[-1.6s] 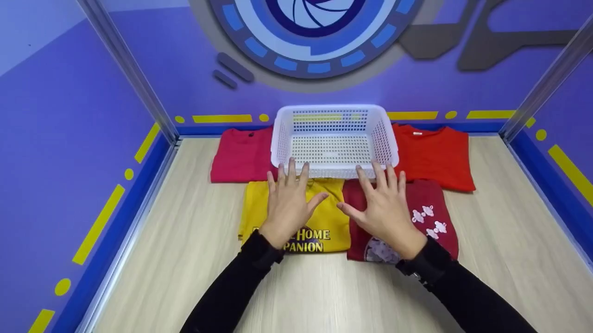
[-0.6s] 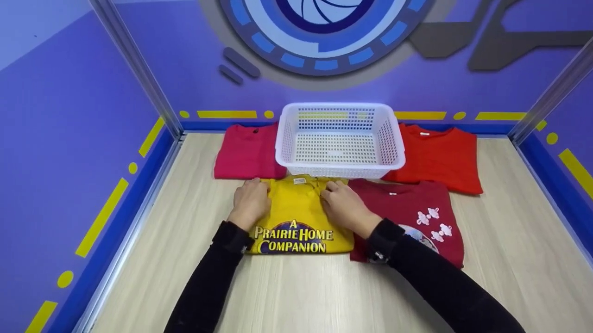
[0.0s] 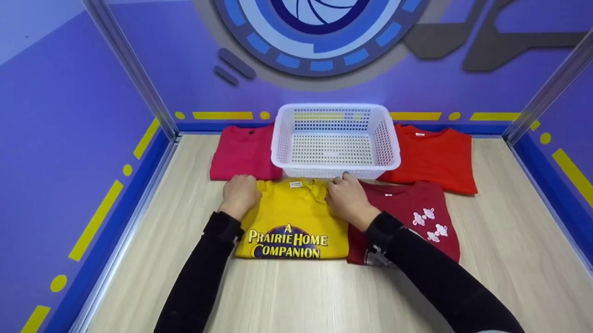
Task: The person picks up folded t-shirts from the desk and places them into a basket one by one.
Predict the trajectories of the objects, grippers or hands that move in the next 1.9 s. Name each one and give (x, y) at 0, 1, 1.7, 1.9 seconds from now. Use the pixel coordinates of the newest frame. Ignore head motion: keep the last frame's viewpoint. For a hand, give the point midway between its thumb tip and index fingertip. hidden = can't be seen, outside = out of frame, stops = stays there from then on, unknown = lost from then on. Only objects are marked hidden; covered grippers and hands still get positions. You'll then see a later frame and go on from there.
yellow printed t-shirt: (293, 219) (290, 218) (299, 193) (311, 178)
left hand: (258, 196) (259, 193) (257, 176) (262, 165)
right hand: (333, 196) (327, 192) (347, 176) (361, 162)

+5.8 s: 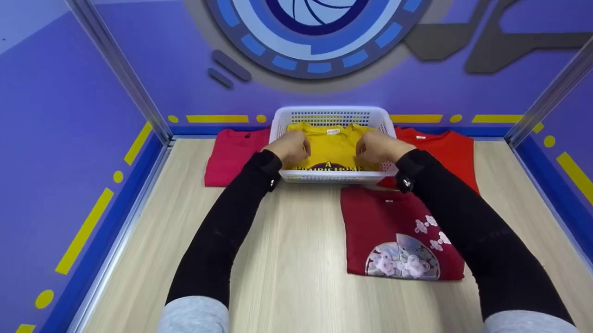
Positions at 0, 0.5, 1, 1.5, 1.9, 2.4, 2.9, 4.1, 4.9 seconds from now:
dark red floral t-shirt: (401, 231) (401, 231) (401, 231) (402, 233) (393, 232) (362, 231) (343, 229) (344, 230) (347, 221)
left hand: (311, 160) (315, 161) (361, 195) (363, 216) (355, 214) (329, 213) (309, 210) (303, 202) (303, 193)
right hand: (361, 161) (358, 166) (395, 189) (421, 217) (413, 217) (387, 215) (372, 206) (378, 199) (391, 193)

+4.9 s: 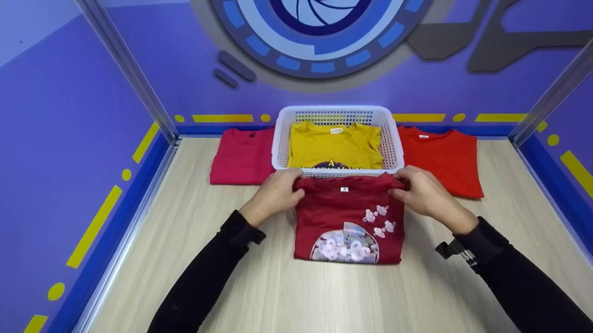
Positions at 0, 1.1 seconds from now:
dark red floral t-shirt: (349, 218) (345, 171)
left hand: (306, 190) (301, 154)
right hand: (393, 191) (398, 152)

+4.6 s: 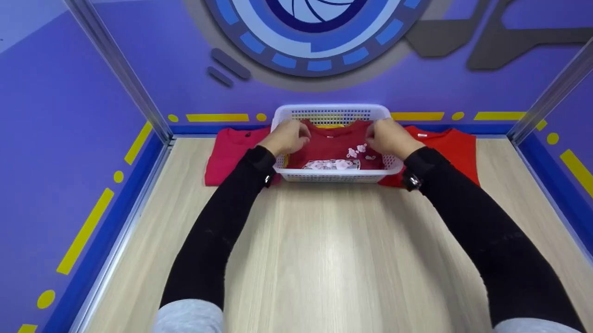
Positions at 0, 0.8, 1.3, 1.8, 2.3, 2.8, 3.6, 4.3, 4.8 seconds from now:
pink t-shirt: (232, 154) (232, 154) (232, 154) (232, 154) (244, 157) (242, 178) (246, 199) (249, 205) (264, 224)
left hand: (312, 144) (314, 168) (290, 179) (261, 163) (261, 166) (259, 186) (259, 209) (236, 199) (252, 216)
right hand: (372, 146) (361, 165) (354, 195) (351, 208) (356, 210) (355, 212) (292, 212) (275, 209) (292, 223)

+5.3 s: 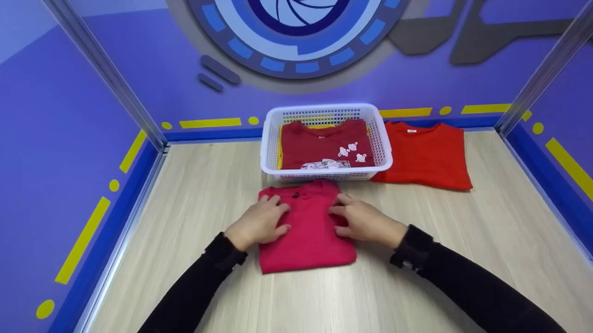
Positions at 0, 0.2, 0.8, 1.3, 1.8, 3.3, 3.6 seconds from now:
pink t-shirt: (306, 228) (324, 227) (339, 226) (339, 226) (340, 229) (334, 194) (330, 178)
left hand: (293, 221) (309, 222) (309, 206) (306, 195) (308, 198) (297, 178) (294, 162)
right hand: (335, 224) (353, 225) (369, 201) (368, 193) (365, 194) (387, 170) (384, 153)

